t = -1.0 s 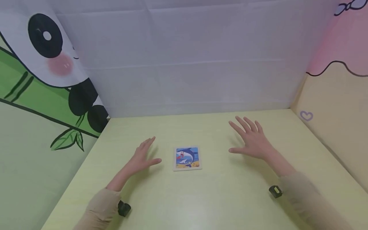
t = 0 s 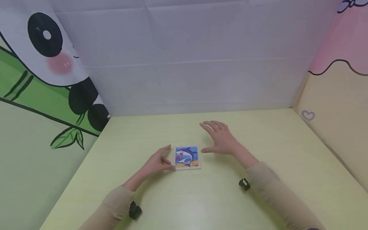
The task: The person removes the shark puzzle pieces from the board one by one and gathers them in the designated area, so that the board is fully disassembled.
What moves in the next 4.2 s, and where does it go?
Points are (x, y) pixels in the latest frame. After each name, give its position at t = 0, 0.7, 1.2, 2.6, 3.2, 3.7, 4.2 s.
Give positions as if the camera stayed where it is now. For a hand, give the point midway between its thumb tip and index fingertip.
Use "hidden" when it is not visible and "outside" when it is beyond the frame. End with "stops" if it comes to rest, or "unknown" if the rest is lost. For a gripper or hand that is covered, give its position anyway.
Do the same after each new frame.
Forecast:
light blue corner puzzle piece: (194, 149) (194, 149) (194, 149) (194, 149) (194, 148) (194, 148) (211, 140)
right hand: (196, 137) (186, 147) (188, 149) (186, 150) (186, 150) (188, 149) (205, 139)

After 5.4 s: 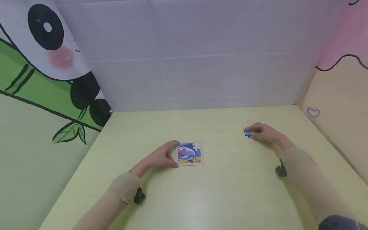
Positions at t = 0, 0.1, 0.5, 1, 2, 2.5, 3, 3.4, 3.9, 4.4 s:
right hand: (241, 133) (242, 133) (242, 134) (243, 134) (243, 134) (233, 130) (207, 130) (195, 136) (187, 146) (187, 146)

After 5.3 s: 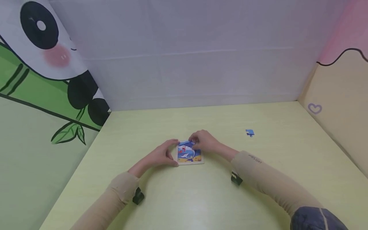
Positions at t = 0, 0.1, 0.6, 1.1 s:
dark blue edge puzzle piece: (190, 144) (191, 144) (196, 138) (211, 132)
right hand: (185, 144) (185, 144) (193, 138) (207, 132)

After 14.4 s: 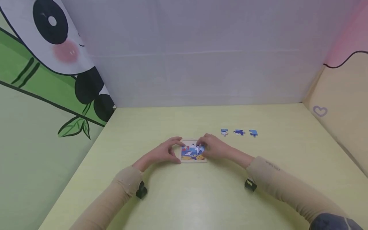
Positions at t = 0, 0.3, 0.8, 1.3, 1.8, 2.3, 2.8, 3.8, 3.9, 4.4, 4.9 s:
blue puzzle piece with white stripe: (201, 149) (201, 149) (201, 149) (202, 146) (215, 144) (234, 145) (249, 145) (256, 146) stops
right hand: (194, 150) (194, 149) (195, 148) (197, 146) (211, 143) (229, 145) (244, 145) (251, 145) stops

